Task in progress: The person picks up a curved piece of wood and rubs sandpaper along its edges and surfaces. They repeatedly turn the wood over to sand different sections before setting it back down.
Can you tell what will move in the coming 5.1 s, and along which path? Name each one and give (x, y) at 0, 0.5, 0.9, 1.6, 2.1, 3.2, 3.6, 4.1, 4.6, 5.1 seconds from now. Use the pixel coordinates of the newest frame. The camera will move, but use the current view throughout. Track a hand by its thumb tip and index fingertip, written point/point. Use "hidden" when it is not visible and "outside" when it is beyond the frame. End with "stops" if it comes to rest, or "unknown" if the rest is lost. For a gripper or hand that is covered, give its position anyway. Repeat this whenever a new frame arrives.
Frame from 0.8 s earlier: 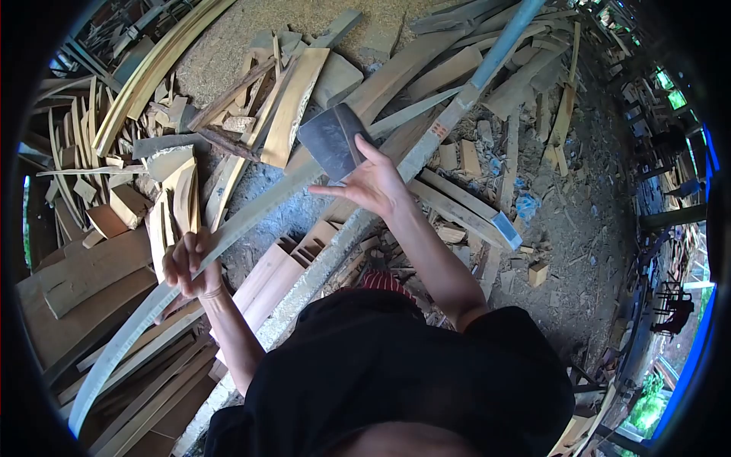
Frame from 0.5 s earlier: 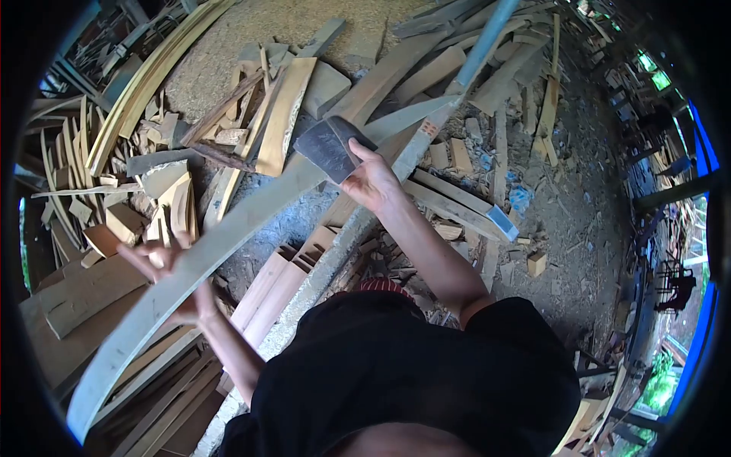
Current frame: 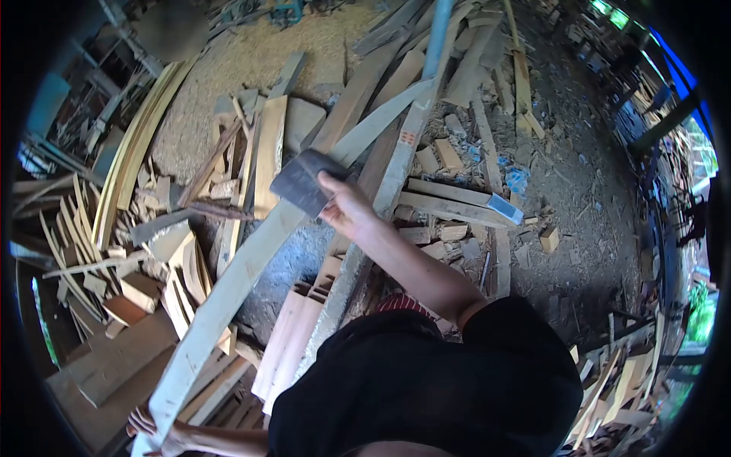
long curved pale wooden slat: (249, 263) (247, 270) (214, 302) (209, 349) (242, 297) (272, 200) (290, 186) (310, 181) (309, 201) (256, 238)
dark gray sandpaper sheet: (308, 182) (310, 187) (352, 160) (267, 254) (297, 214) (339, 135) (382, 100) (390, 99) (395, 100) (393, 108)
left hand: (150, 456)/(129, 428) (157, 456)/(133, 427) (140, 397)/(146, 384) (168, 392)/(170, 381) (165, 390)/(163, 376) (163, 287)/(170, 267) (169, 274)/(170, 254) (168, 266)/(171, 256) (169, 290)/(173, 270) (187, 280)/(187, 269)
right hand: (323, 173)/(317, 175) (322, 177)/(316, 178) (356, 167)/(356, 169) (276, 276)/(266, 268) (295, 229)/(292, 230) (342, 155)/(331, 145) (378, 114)/(372, 106) (392, 106)/(389, 99) (399, 104)/(396, 101) (396, 122)/(397, 116)

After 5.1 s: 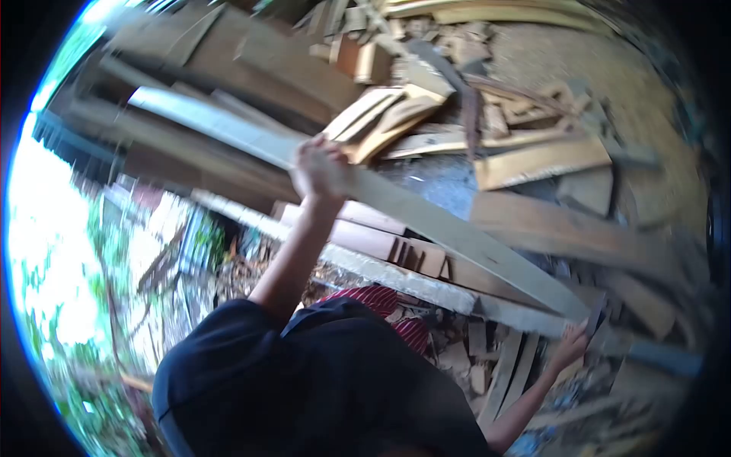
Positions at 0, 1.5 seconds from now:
long curved pale wooden slat: (383, 194) (244, 156)
dark gray sandpaper sheet: (595, 316) (318, 314)
left hand: (308, 142)/(323, 136) (181, 136)/(192, 130)
right hand: (577, 323)/(586, 323) (307, 313)/(326, 314)

